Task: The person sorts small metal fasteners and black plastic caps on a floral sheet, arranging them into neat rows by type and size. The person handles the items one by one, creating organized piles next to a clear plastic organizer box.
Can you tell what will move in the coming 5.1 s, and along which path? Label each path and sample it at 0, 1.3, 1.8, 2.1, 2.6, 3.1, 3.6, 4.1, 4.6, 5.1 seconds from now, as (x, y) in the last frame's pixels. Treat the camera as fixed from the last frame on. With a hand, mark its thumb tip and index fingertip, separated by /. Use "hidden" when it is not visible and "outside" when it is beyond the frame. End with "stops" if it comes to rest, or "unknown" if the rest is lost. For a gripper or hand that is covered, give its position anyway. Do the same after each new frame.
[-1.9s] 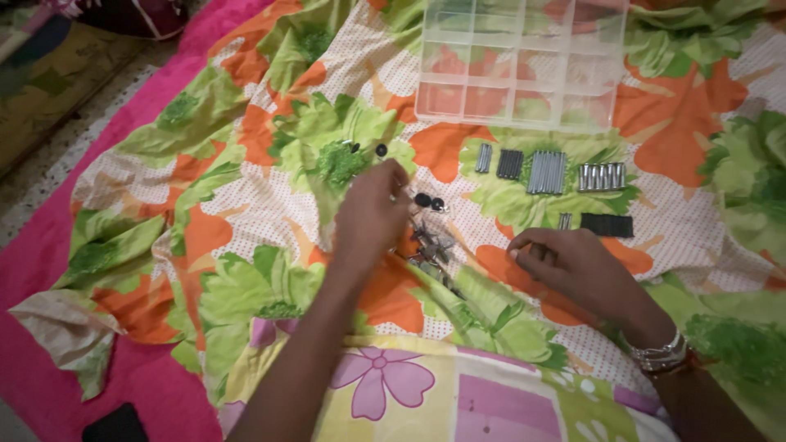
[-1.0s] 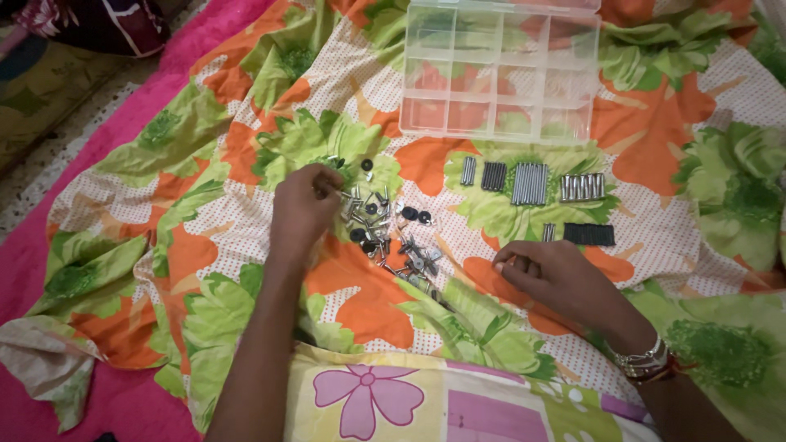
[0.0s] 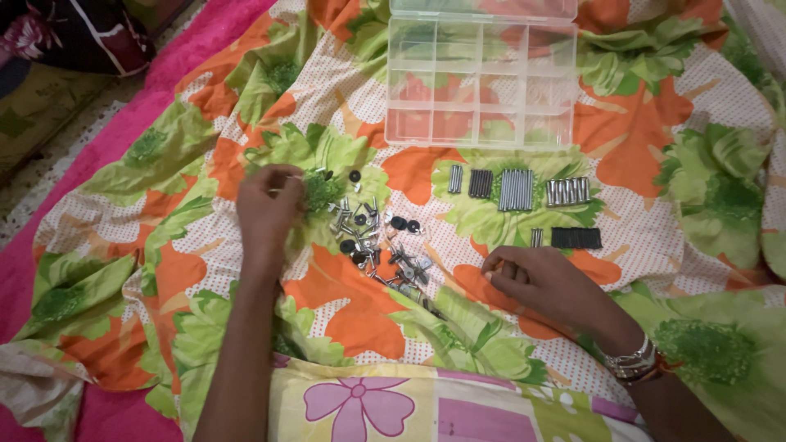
short silver screw: (276, 190) (348, 234) (372, 213) (479, 219) (528, 233) stops
left hand: (301, 180)/(300, 170) (352, 249)/(359, 238) (403, 215)/(402, 205) (509, 231)/(510, 226) (505, 244)/(515, 235) (503, 248)/(523, 235) (519, 237)/(504, 221) (528, 245)/(514, 219) (526, 241)/(513, 223) (526, 237)/(512, 226)
right hand: (490, 280)/(490, 275) (490, 279)/(487, 271) (488, 290)/(497, 287) (494, 317)/(499, 308) (504, 319)/(516, 316) stops

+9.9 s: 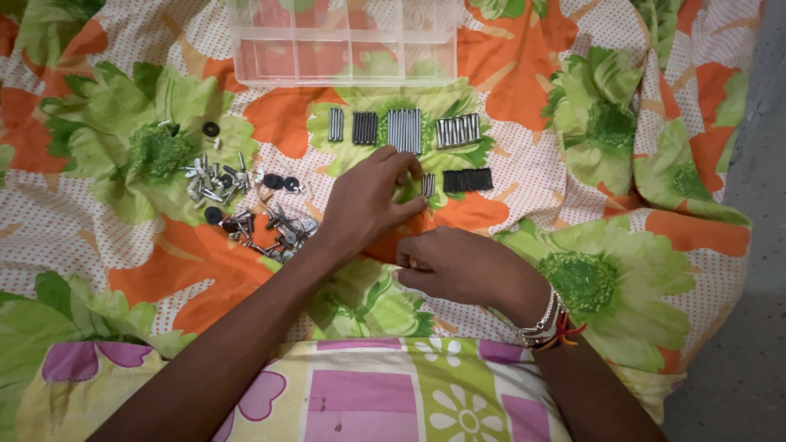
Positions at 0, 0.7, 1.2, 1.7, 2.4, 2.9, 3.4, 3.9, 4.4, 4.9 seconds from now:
left hand: (423, 202)/(414, 177) (387, 147)/(381, 147) (338, 136)/(336, 133) (302, 167)/(303, 162) (309, 170)/(310, 169) (311, 172)/(312, 169) (314, 173)/(313, 170) (260, 151)/(260, 141) (252, 291)/(217, 295) (235, 262)/(247, 242)
right hand: (399, 279)/(416, 273) (398, 278)/(410, 271) (420, 253)/(420, 226) (426, 247)/(423, 211) (428, 244)/(424, 204) (425, 243)/(423, 205) (423, 242)/(423, 203) (418, 236)/(433, 240) (405, 248)/(421, 253) (401, 242)/(415, 249)

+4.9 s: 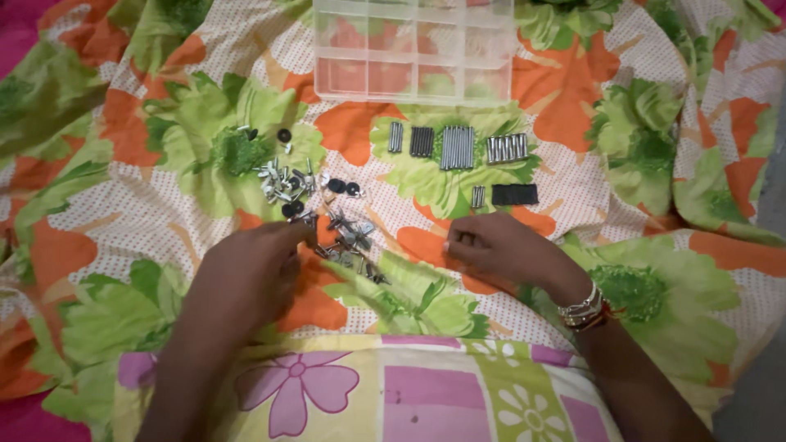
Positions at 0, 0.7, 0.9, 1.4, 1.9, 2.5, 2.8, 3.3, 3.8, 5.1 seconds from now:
short silver screw: hidden hidden hidden (307, 220) (313, 218) (414, 193) (459, 181) (464, 190) (467, 195) (472, 203)
left hand: (302, 257)/(311, 239) (327, 244)/(327, 241) (338, 239)/(332, 236) (338, 225)/(331, 220) (337, 225)/(333, 216) (415, 218)/(419, 200) (458, 188)/(461, 176) stops
right hand: (448, 246)/(459, 254) (444, 247)/(457, 257) (446, 248)/(457, 257) (445, 250)/(454, 257) (447, 255)/(453, 257) (447, 257)/(457, 259) (448, 261)/(455, 255) (444, 263)/(461, 258) (447, 262)/(456, 258) (484, 227)/(484, 217)

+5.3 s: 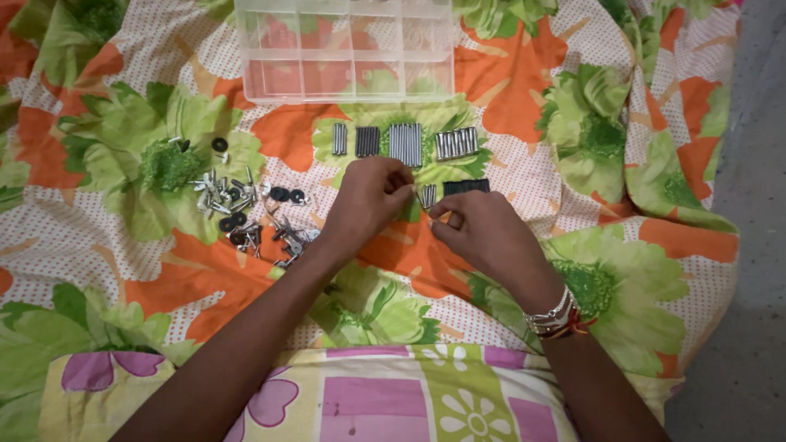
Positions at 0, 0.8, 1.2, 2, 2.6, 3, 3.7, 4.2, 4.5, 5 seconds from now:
left hand: (411, 189)/(407, 180) (418, 191)/(416, 182) (419, 190)/(417, 181) (417, 188)/(415, 179) (414, 192)/(414, 181) (385, 174)/(388, 160) (298, 268)/(294, 244) (246, 218)/(248, 200) (215, 224)/(217, 199) (233, 220)/(231, 211)
right hand: (432, 225)/(434, 213) (430, 232)/(427, 214) (427, 232)/(424, 213) (424, 237)/(423, 215) (423, 230)/(432, 230) (411, 261)/(423, 260) (403, 265)/(417, 270) stops

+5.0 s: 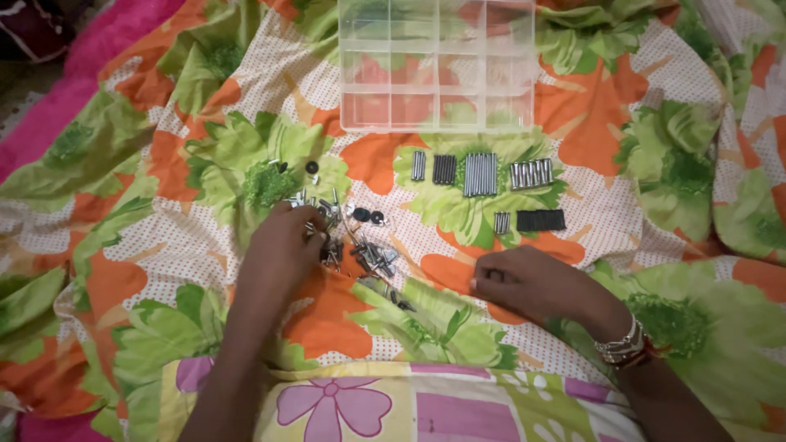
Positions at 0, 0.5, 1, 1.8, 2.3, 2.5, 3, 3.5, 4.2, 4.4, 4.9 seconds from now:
short silver screw: hidden hidden hidden hidden (476, 233) (484, 245) (489, 266) (494, 253) (489, 224) stops
left hand: (321, 237)/(319, 229) (329, 235)/(320, 230) (332, 221)/(317, 221) (424, 227)/(429, 210) (466, 235)/(473, 226) (474, 242)/(473, 232) (486, 262)/(482, 257) (484, 257)/(479, 257) (486, 225)/(473, 231) (492, 224)/(477, 230) (486, 218)/(479, 225)
right hand: (471, 284)/(487, 294) (472, 286)/(491, 298) (472, 284)/(492, 292) (480, 288)/(491, 290) (492, 278)/(498, 277) (498, 260)/(510, 273) (498, 276)/(496, 283) (501, 248)/(509, 268) (506, 265)/(518, 276) stops

